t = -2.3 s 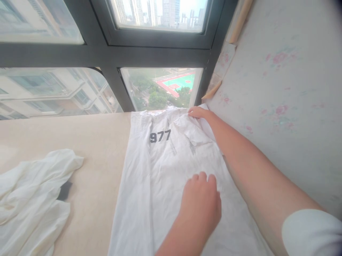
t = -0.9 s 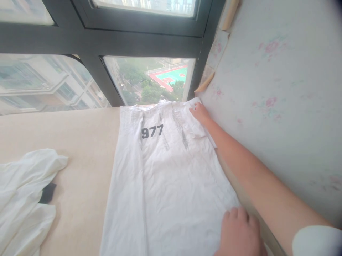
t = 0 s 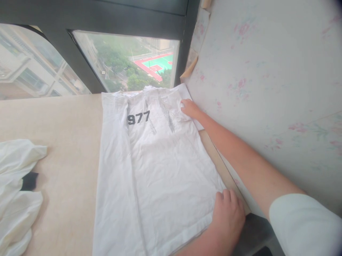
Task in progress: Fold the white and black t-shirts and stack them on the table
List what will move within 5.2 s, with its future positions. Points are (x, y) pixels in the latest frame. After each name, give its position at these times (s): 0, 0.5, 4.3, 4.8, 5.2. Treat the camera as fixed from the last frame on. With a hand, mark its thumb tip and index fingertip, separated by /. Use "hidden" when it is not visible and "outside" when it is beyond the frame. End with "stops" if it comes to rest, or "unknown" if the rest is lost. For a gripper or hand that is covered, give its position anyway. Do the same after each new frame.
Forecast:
white t-shirt with 977 print: (155, 167) (154, 170) (154, 171) (152, 172) (143, 173)
left hand: (240, 208)/(235, 207) (178, 216)/(181, 199) unknown
right hand: (182, 108)/(180, 102) (214, 152)/(207, 146) (139, 108)/(142, 105) (125, 113)/(130, 117) (128, 112)/(128, 114)

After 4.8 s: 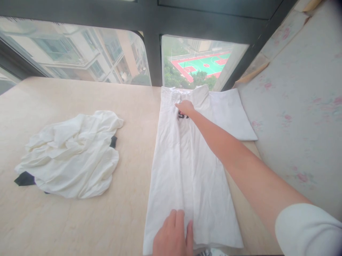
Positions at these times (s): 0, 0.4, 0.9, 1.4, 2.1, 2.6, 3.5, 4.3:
white t-shirt with 977 print: (188, 164) (190, 161) (191, 159) (193, 157) (195, 161) (196, 163) (191, 160) (181, 165)
right hand: (178, 105)/(180, 110) (181, 105)/(180, 106) (185, 116)/(184, 109) (206, 244)/(198, 229) (201, 235)/(195, 224) (207, 247)/(200, 239) (195, 183)/(194, 168) (184, 195)/(181, 178)

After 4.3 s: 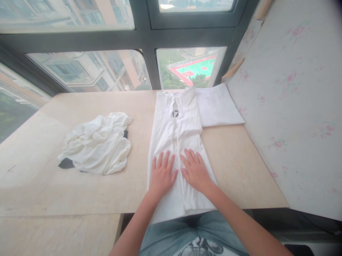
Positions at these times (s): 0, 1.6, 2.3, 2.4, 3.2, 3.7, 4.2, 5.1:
white t-shirt with 977 print: (179, 146) (177, 147) (177, 151) (177, 152) (180, 155) (179, 154) (180, 154) (181, 174)
left hand: (176, 170)/(175, 156) (165, 105)/(161, 99) (176, 210)/(178, 189) (178, 224)/(177, 203) (180, 217)/(185, 202) (169, 229)/(181, 213) (176, 221)/(182, 204) outside
right hand: (183, 169)/(180, 156) (175, 101)/(175, 96) (193, 187)/(186, 175) (201, 201)/(192, 189) (224, 212)/(213, 207) (222, 219)/(211, 211) (224, 217)/(213, 213) (247, 237)/(236, 240)

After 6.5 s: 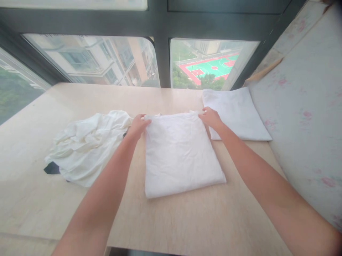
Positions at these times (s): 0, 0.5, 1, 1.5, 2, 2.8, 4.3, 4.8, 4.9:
white t-shirt with 977 print: (181, 153) (181, 147) (180, 145) (181, 145) (184, 157) (310, 84) (241, 115) stops
cream Stay Active t-shirt: (88, 147) (88, 147) (88, 147) (88, 147) (88, 147) (88, 147) (88, 147) (95, 150) (95, 151)
left hand: (152, 122)/(148, 117) (150, 114)/(149, 109) (150, 142)/(143, 132) (154, 169)/(154, 174) (151, 184)/(150, 177) (273, 28)/(261, 38) (197, 156)/(199, 153) (100, 162)/(98, 158) (95, 156)/(91, 152)
right hand: (201, 117)/(202, 111) (200, 109)/(200, 104) (207, 131)/(206, 127) (209, 162)/(212, 166) (220, 171)/(214, 165) unknown

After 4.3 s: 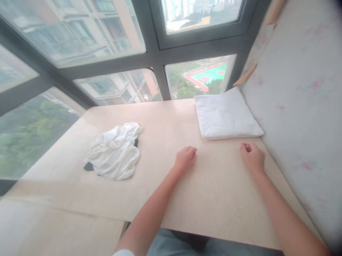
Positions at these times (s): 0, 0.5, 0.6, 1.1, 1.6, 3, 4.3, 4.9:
cream Stay Active t-shirt: (115, 151) (114, 153) (113, 153) (114, 153) (122, 120) (188, 184) (179, 178) (193, 178)
left hand: (191, 153)/(194, 151) (118, 160)/(117, 158) (114, 156)/(112, 153) (96, 135)/(99, 133) outside/(81, 13) (169, 205)/(173, 207) (142, 169)/(139, 161) (166, 207)/(175, 200)
right hand: (241, 147)/(240, 146) (241, 153)/(239, 151) (241, 153)/(239, 151) (240, 152)/(238, 149) (240, 152)/(238, 149) (235, 149)/(234, 147) (193, 135)/(195, 134) (214, 173)/(217, 168)

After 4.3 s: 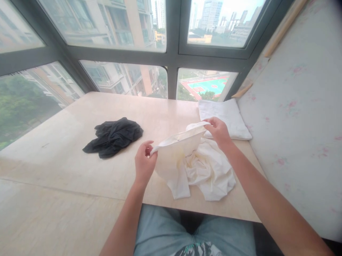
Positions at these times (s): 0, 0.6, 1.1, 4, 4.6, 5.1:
cream Stay Active t-shirt: (192, 158) (197, 164) (203, 162) (201, 147) (189, 152) (186, 153)
left hand: (156, 151)/(154, 144) (171, 188)/(179, 183) (169, 170)/(171, 170) (141, 61)/(136, 63) (161, 104)/(163, 104) unknown
right hand: (205, 126)/(206, 126) (214, 163)/(215, 160) (223, 143)/(217, 141) (274, 64)/(280, 63) (214, 103)/(213, 102) (221, 106)/(223, 109)

